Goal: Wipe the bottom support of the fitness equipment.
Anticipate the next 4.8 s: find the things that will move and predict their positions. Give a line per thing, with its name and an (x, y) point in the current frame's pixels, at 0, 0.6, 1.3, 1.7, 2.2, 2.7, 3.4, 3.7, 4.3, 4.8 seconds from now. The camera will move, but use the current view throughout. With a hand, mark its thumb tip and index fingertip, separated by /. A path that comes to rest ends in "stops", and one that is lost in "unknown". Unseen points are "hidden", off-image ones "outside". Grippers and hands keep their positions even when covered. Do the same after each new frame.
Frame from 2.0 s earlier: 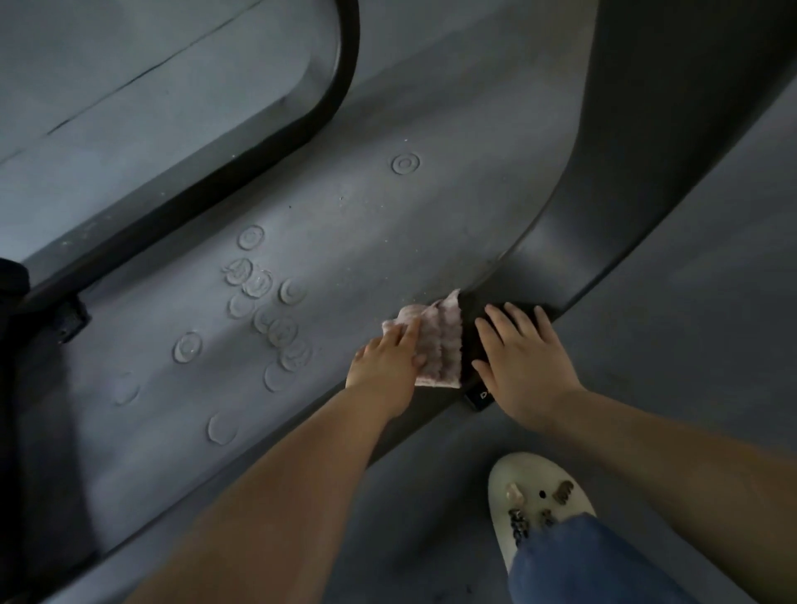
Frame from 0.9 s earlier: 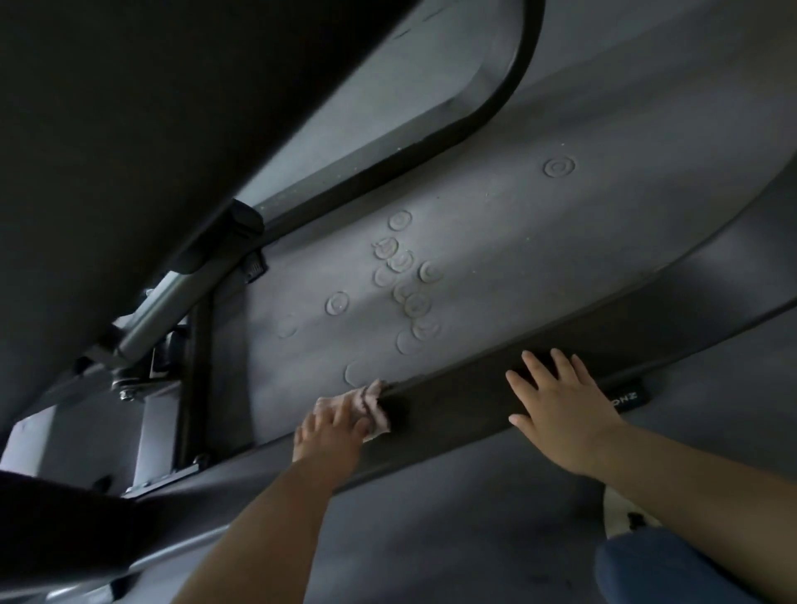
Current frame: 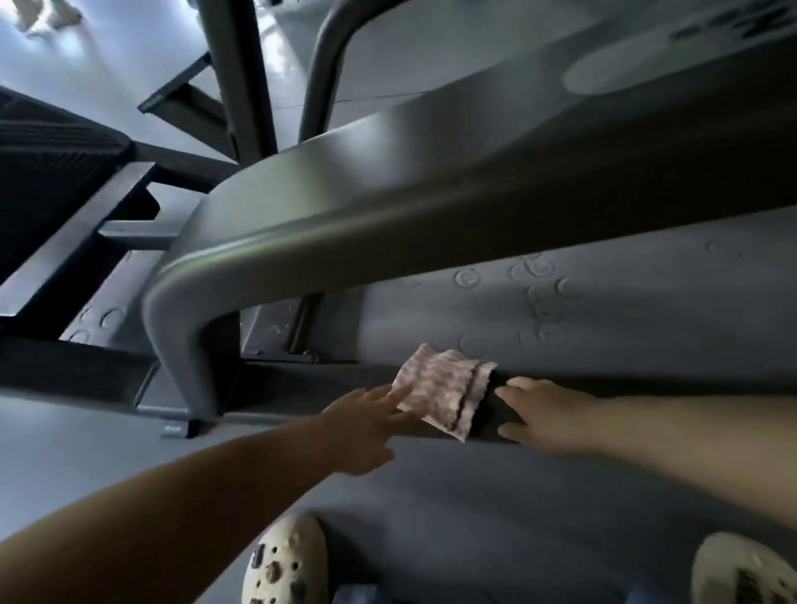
pink checked cleaning cloth: (442, 389) (438, 390) (345, 384) (374, 382) (604, 391) (709, 391) (533, 374) (424, 385) (265, 474) (98, 460)
left hand: (398, 447)/(432, 399) (324, 439)/(336, 387) (301, 442)/(305, 392) (356, 438)/(364, 385) (449, 422)/(471, 382) (448, 438)/(476, 404) (385, 454)/(420, 418) (315, 480)/(340, 428) (143, 468)/(190, 418) outside/(55, 393)
right hand: (494, 424)/(496, 387) (423, 381)/(442, 356) (329, 381)/(350, 355) (356, 388)/(377, 355) (582, 379)/(610, 371) (673, 373)/(712, 369) (504, 380)/(522, 361) (409, 411)/(411, 376) (255, 458)/(265, 443) (91, 434)/(97, 439)

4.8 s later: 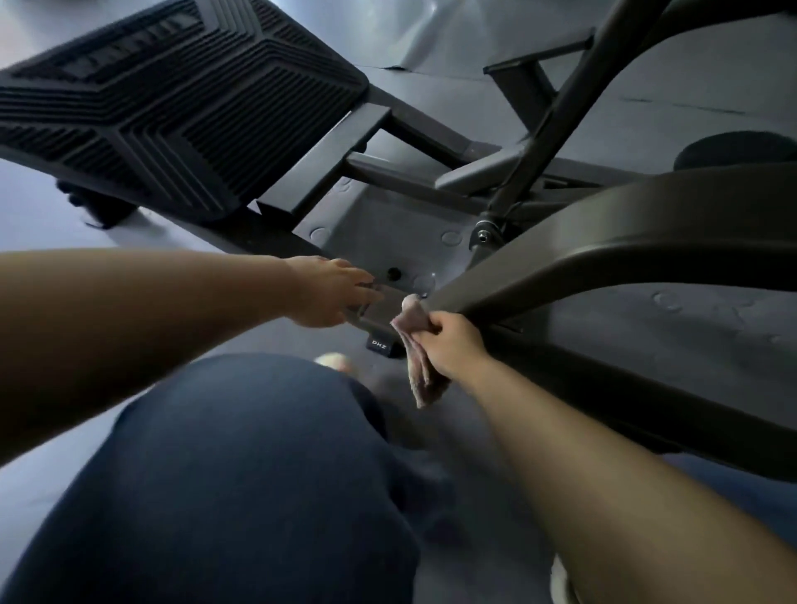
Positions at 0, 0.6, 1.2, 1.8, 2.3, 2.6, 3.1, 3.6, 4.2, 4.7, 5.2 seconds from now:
pink checked cleaning cloth: (417, 351) (391, 277) (364, 288) (330, 264) (297, 254) (255, 241) (239, 239) (231, 241) (311, 281) (383, 306) (402, 311)
left hand: (351, 315)/(390, 288) (311, 308)/(345, 296) (297, 303)/(319, 293) (271, 291)/(294, 273) (231, 282)/(248, 250) (214, 280)/(220, 251) (227, 249)/(242, 249) (217, 237)/(220, 236) (307, 278)/(303, 295) (314, 299)/(334, 302) (294, 307)/(319, 295)
right hand: (413, 329)/(409, 335) (391, 285)/(391, 280) (335, 297)/(363, 283) (300, 278)/(322, 260) (274, 278)/(292, 250) (250, 278)/(243, 246) (238, 276)/(220, 243) (254, 285)/(228, 242) (324, 330)/(310, 282) (358, 335)/(383, 307) (392, 324)/(398, 305)

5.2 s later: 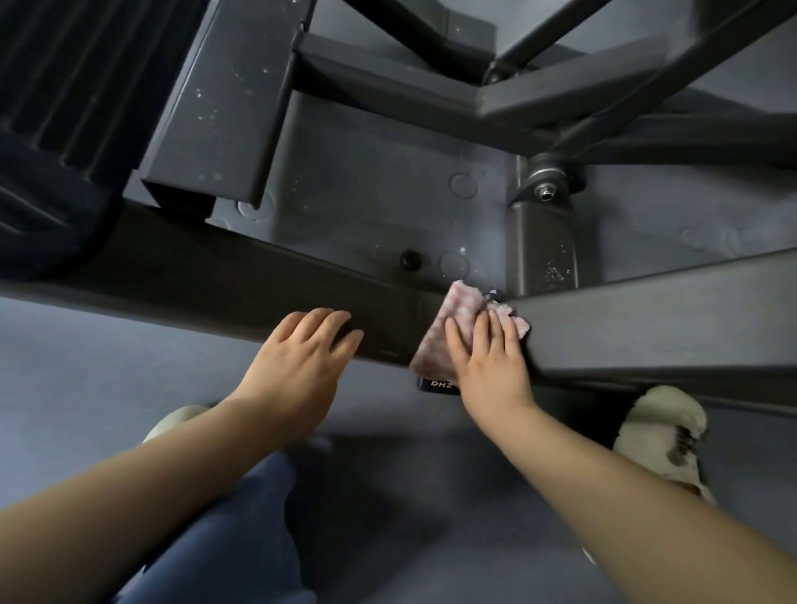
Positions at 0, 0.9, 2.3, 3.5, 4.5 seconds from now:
pink checked cleaning cloth: (464, 329) (278, 272) (281, 301) (187, 101) outside
left hand: (310, 380)/(337, 341) (235, 338)/(248, 304) (72, 323)/(134, 265) (140, 50)/outside (259, 45)/(252, 43)
right hand: (460, 354)/(448, 316) (259, 263)/(262, 224) (294, 285)/(291, 270) (145, 133)/(149, 100) outside

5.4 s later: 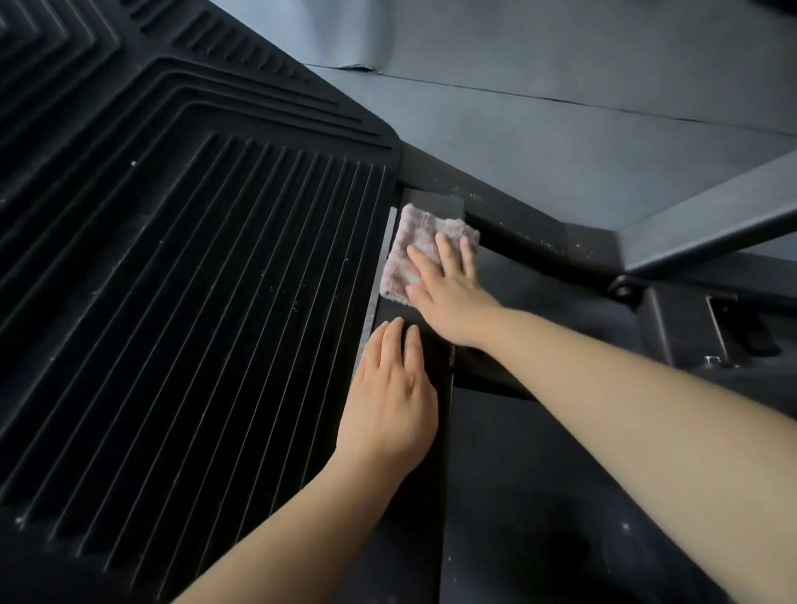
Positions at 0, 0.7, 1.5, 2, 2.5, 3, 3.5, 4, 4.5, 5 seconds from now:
pink checked cleaning cloth: (426, 253) (429, 275) (433, 209) (453, 314) (585, 363) (566, 384) (715, 415) (787, 456) (741, 450) (750, 431)
left hand: (416, 374)/(403, 335) (430, 366)/(409, 330) (429, 367)/(406, 337) (457, 378)/(447, 318) (486, 396)/(475, 340) (483, 405)/(479, 367) (602, 436)/(639, 382) (700, 458)/(736, 395) (688, 471)/(726, 393) (735, 442)/(755, 391)
right hand: (412, 281)/(412, 241) (419, 304)/(416, 265) (421, 226)/(427, 193) (442, 380)/(429, 323) (569, 409)/(573, 340) (612, 436)/(559, 415) (700, 479)/(687, 417) (740, 453)/outside (725, 448)/(739, 416) (698, 434)/(795, 426)

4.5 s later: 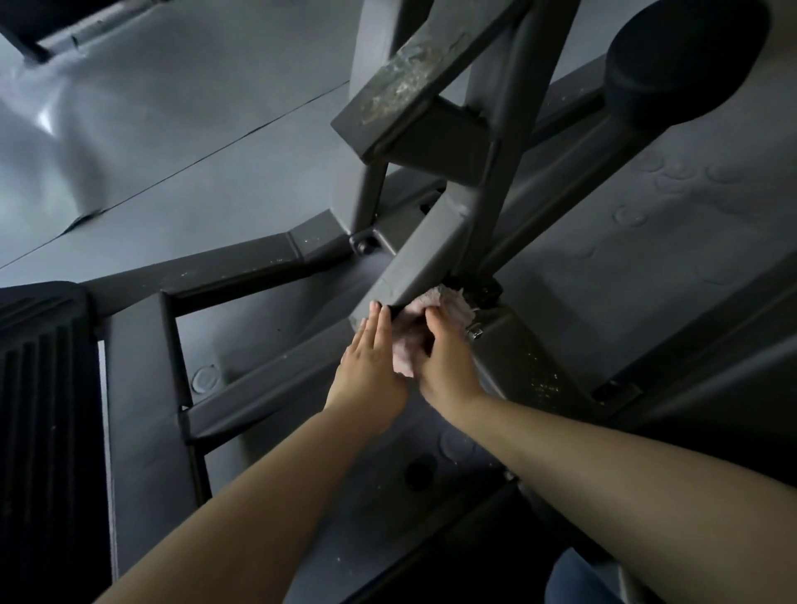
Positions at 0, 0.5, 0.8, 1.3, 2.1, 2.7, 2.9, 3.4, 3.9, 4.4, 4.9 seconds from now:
pink checked cleaning cloth: (428, 324) (425, 307) (465, 227) (496, 154) (524, 84) outside outside outside (486, 156) (449, 267) (462, 322)
left hand: (396, 371)/(383, 298) (388, 334)/(389, 286) (356, 292)/(330, 192) (349, 223)/(379, 88) (365, 214)/(391, 62) outside (462, 6)/outside (423, 154)/outside (388, 306)/(374, 200) (372, 378)/(369, 301) (400, 383)/(398, 322)
right hand: (413, 333)/(417, 300) (399, 335)/(445, 281) (420, 248)/(496, 208) (431, 184)/(513, 121) (438, 115)/(506, 30) outside outside outside (435, 182)/(494, 113) (427, 323)/(448, 261) (453, 375)/(440, 311)

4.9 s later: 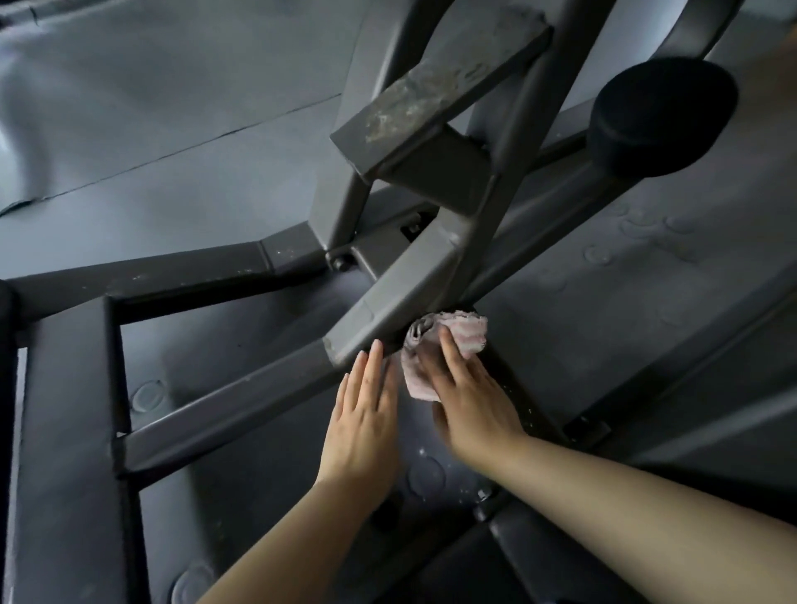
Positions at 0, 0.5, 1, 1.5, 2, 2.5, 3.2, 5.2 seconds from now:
pink checked cleaning cloth: (442, 351) (467, 374) (468, 397) (472, 381) (492, 429) (466, 394) (491, 440) (523, 400)
left hand: (376, 414)/(380, 350) (444, 421)/(440, 371) (442, 411)/(439, 403) (481, 377)/(442, 391) (501, 439)/(469, 452) (477, 382)/(453, 374) (523, 473)/(522, 445) (435, 393)/(461, 370)
right hand: (430, 406)/(421, 339) (456, 410)/(437, 361) (485, 398)/(456, 374) (511, 375)/(483, 377) (519, 407)/(515, 420) (511, 387)/(491, 384) (549, 389)/(548, 388) (498, 407)/(528, 366)

